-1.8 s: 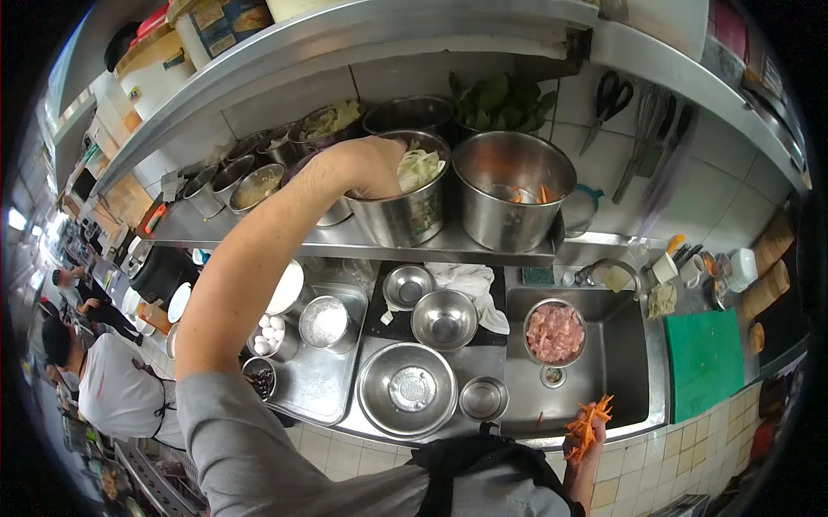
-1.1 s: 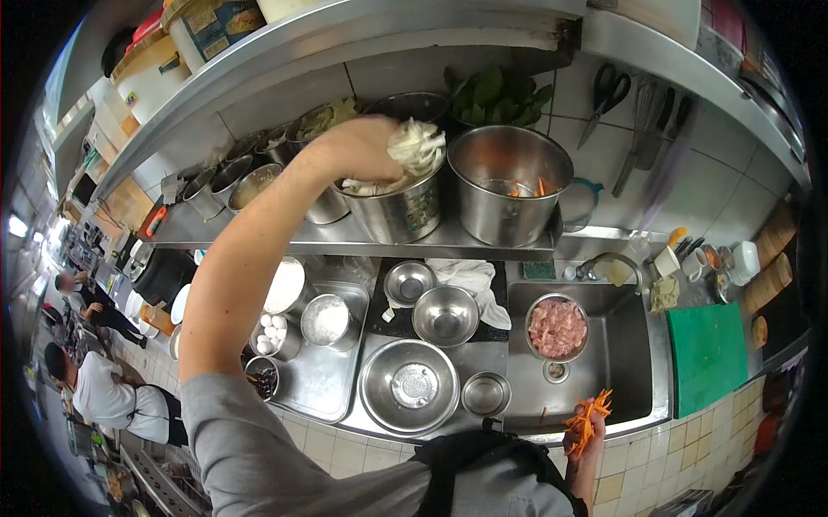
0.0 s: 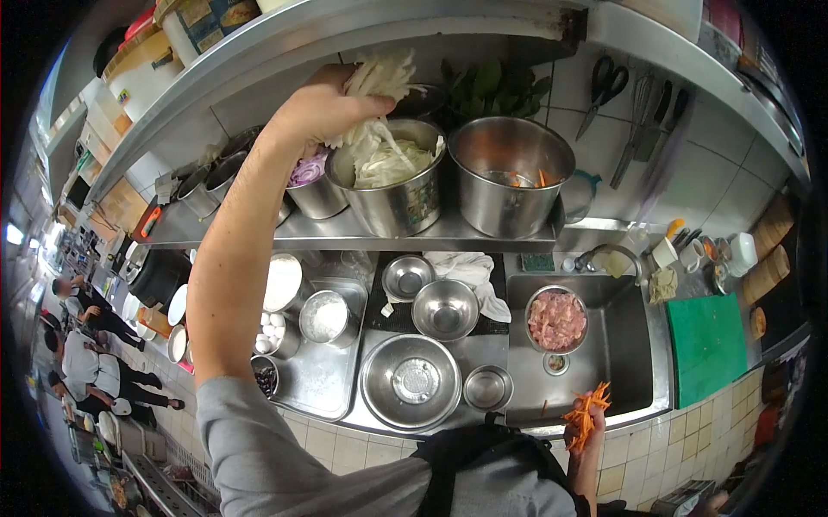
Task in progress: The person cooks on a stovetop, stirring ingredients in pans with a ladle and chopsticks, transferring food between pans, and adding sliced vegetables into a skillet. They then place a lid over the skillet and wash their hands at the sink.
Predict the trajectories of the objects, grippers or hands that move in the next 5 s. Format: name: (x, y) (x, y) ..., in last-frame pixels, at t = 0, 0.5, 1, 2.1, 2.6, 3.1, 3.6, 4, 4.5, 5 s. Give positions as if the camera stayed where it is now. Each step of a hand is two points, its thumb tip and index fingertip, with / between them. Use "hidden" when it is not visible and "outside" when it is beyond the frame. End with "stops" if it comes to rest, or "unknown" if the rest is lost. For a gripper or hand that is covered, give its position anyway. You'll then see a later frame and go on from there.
bunch of julienned carrots: (586, 414) (585, 414) (582, 413) (583, 423) (581, 423) (578, 418) (581, 414) (563, 386) (499, 431) outside
bunch of sliced white onion: (376, 88) (376, 90) (342, 112) (347, 93) (398, 117) (369, 91) (337, 111) (260, 401) outside hidden
left hand: (396, 110)/(364, 102) (384, 121)/(359, 105) (344, 71)/(347, 68) (363, 84)/(345, 83) (403, 142)/(372, 116) (392, 98)/(372, 90) (304, 87)/(319, 85) (230, 376)/(241, 373) outside unknown
right hand: (593, 401)/(590, 391) (591, 402)/(588, 391) (588, 403)/(585, 393) (589, 411)/(587, 400) (587, 411)/(584, 402) (584, 406)/(581, 396) (587, 398)/(581, 390) (562, 373)/(552, 365) (489, 423)/(475, 419) outside

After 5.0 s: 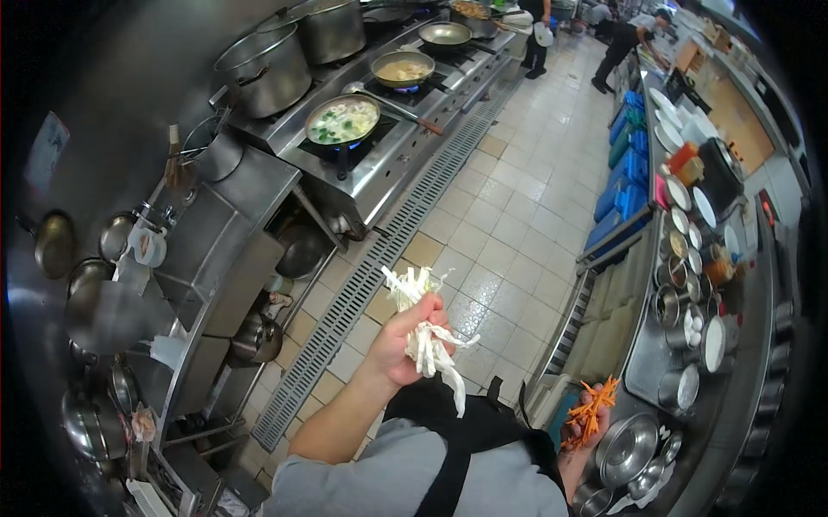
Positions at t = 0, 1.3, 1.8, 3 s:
bunch of julienned carrots: (591, 410) (468, 53) (416, 42) (408, 39)
bunch of sliced white onion: (424, 330) (387, 88) (367, 73) (386, 42)
left hand: (423, 292)/(436, 301) (370, 83)/(379, 80) (354, 74)/(361, 69) (386, 35)/(383, 39)
right hand: (603, 401)/(599, 385) (465, 50)/(458, 53) (411, 42)/(407, 45) (459, 54)/(457, 55)

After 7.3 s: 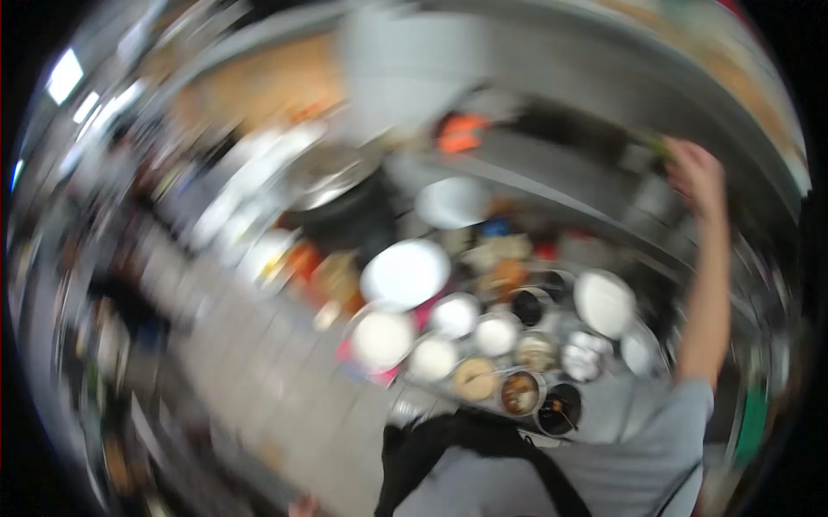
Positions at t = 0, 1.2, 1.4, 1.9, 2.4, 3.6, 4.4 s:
pinch of chopped green onion: hidden (212, 492) outside outside outside outside hidden

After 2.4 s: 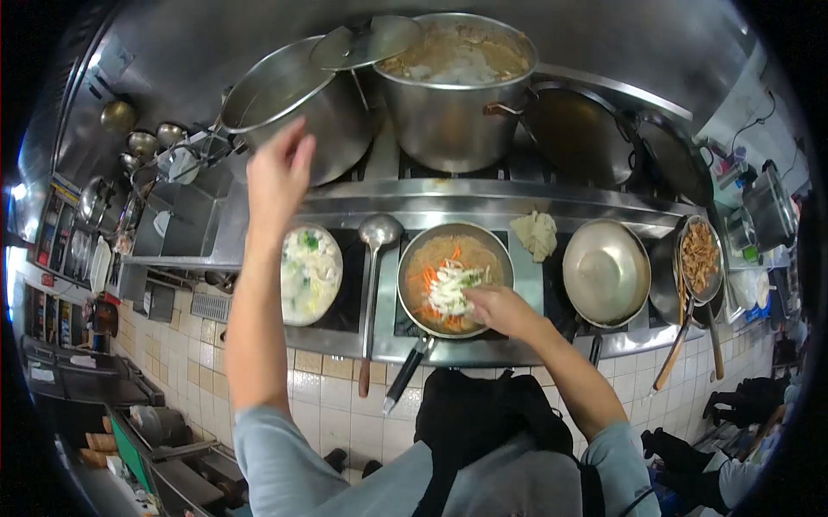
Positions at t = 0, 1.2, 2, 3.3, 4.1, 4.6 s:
glass pan lid: (365, 43) hidden (453, 280) stops

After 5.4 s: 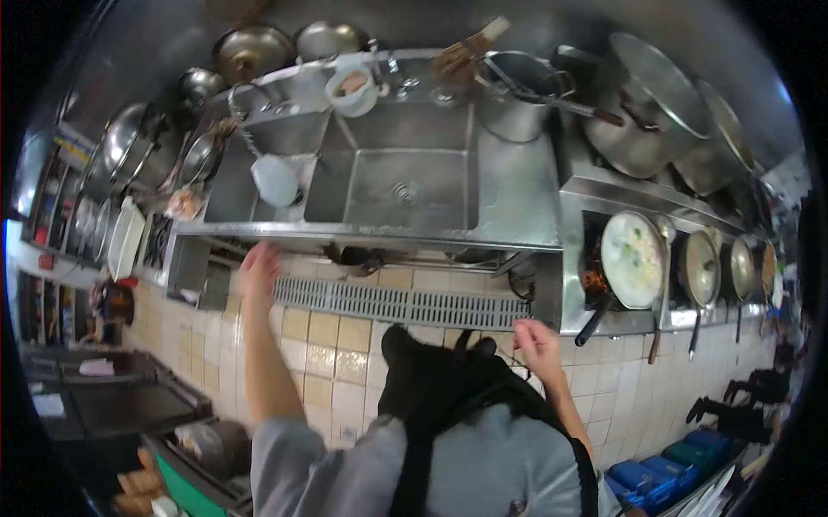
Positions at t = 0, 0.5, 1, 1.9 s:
left hand: (266, 247)/(270, 244) (408, 99)/(408, 102) (411, 78)/(418, 82) (409, 83)/(419, 92)
right hand: (518, 325)/(514, 321) (528, 276)/(529, 273) (444, 129)/(447, 127) (485, 179)/(495, 169)

